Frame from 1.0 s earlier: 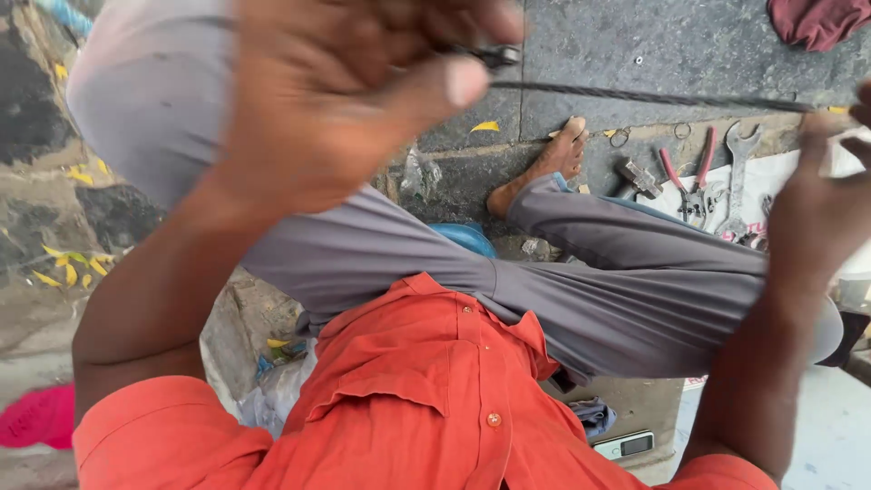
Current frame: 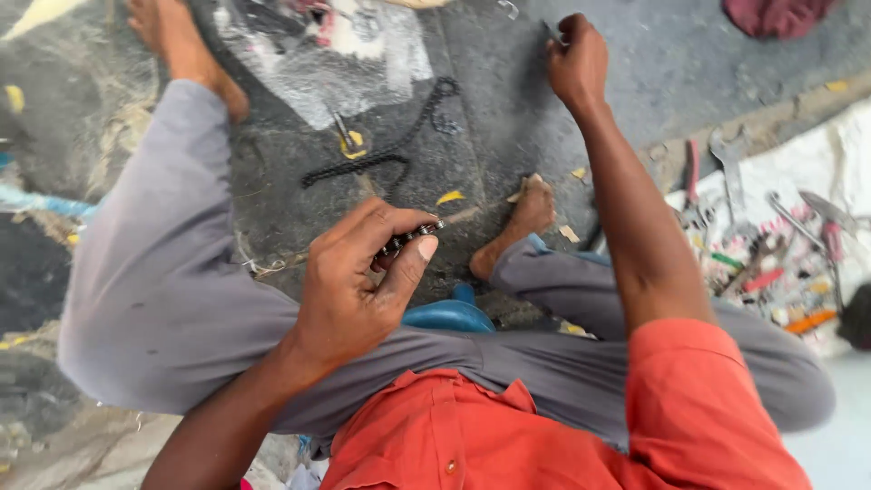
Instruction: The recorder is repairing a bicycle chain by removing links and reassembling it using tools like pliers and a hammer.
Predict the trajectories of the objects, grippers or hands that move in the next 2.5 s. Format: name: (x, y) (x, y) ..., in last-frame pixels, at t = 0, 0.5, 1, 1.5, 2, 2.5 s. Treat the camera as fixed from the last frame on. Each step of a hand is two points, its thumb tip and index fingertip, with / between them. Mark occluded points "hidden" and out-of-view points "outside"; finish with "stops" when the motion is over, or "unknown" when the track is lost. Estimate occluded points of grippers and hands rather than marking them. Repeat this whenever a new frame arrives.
black bicycle chain: (365, 161) (329, 191) (332, 279) (332, 329) (323, 204) (262, 236)
small metal chain link: (551, 33) (487, 87) (490, 289) (302, 297) (177, 343) hidden
left hand: (432, 241)/(430, 223) (464, 249)/(458, 231) (479, 320)/(468, 303) (303, 310)/(284, 295) (171, 379)/(145, 339) outside
right hand: (552, 42)/(564, 31) (496, 90)/(499, 88) (506, 291)/(500, 277) (523, 52)/(528, 49) (459, 123)/(469, 105) (598, 61)/(609, 55)

